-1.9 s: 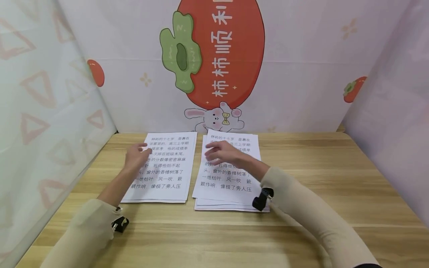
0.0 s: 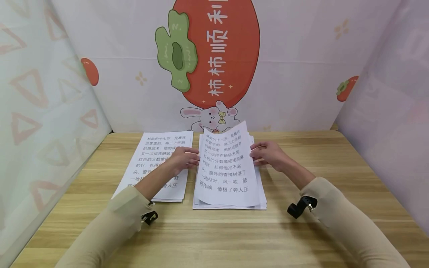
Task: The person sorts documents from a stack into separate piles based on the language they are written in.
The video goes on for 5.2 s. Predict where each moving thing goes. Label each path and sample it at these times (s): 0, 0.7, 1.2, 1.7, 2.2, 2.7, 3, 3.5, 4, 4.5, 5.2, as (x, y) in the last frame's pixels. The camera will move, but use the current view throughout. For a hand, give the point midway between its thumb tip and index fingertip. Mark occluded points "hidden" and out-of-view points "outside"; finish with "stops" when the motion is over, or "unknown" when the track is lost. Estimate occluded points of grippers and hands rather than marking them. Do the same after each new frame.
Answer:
white sheet with Chinese text: (226, 165) (206, 153) (176, 157) (161, 161) stops
white sheet with English text: hidden (231, 169) (231, 169) (231, 169) (231, 169) (231, 169) (231, 169) (228, 168) (234, 163) (249, 157) (237, 163)
white sheet with English text: hidden hidden hidden hidden hidden hidden hidden hidden (234, 167) (250, 162) (237, 168)
left hand: (199, 156) (180, 150) (149, 145) (131, 151) (136, 152) (183, 153) (193, 155) (194, 155) (195, 153) (216, 152) (211, 150)
right hand: (250, 152) (229, 139) (205, 146) (193, 152) (204, 152) (254, 151) (257, 155) (256, 155) (260, 152) (273, 147) (263, 159)

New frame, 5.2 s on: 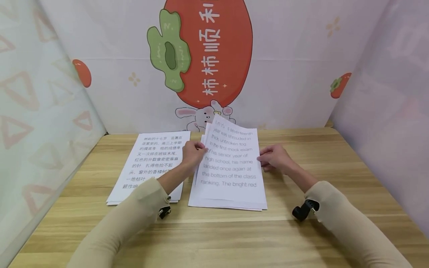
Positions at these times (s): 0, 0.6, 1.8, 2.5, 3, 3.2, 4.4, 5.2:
white sheet with English text: (231, 162) (253, 156) (288, 163) stops
white sheet with English text: (230, 167) (228, 170) (228, 170) (228, 170) (226, 168) (227, 169) (216, 167) (262, 151)
left hand: (207, 149) (225, 144) (221, 152) (191, 155) (194, 157) (194, 157) (191, 154) (236, 143)
right hand: (258, 158) (278, 147) (296, 151) (264, 160) (259, 160) (259, 159) (256, 160) (293, 139)

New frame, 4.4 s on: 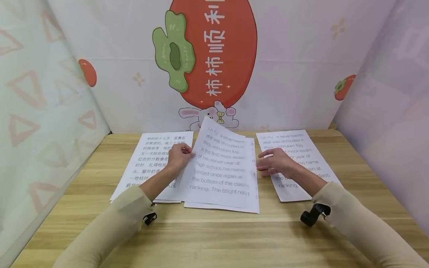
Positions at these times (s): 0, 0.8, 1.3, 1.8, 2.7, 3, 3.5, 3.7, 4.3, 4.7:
white sheet with English text: (221, 165) (267, 150) (299, 159) (297, 165) (294, 166) (294, 166) (294, 166) (294, 166) (294, 166) hidden
white sheet with English text: hidden (225, 172) (225, 172) (225, 172) (224, 171) (224, 172) (228, 170) (233, 164) (271, 157) (293, 161)
left hand: (194, 154) (239, 144) (273, 156) (255, 153) (195, 156) (196, 156) (204, 155) (208, 151) (242, 148) (265, 155)
right hand: (258, 161) (296, 141) unknown

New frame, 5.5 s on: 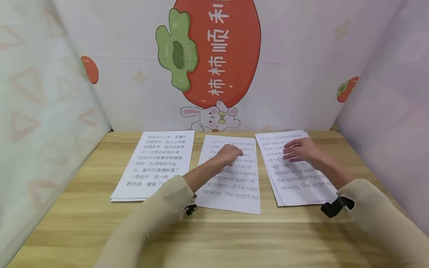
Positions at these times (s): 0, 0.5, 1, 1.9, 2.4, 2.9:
white sheet with English text: (227, 172) (227, 172) (227, 171) (243, 156) (257, 159) (275, 157)
left hand: (243, 153) (204, 151) (198, 152) (218, 153) (227, 152) (242, 151)
right hand: (286, 149) (262, 159) (260, 160) (267, 141) (284, 142) (300, 140)

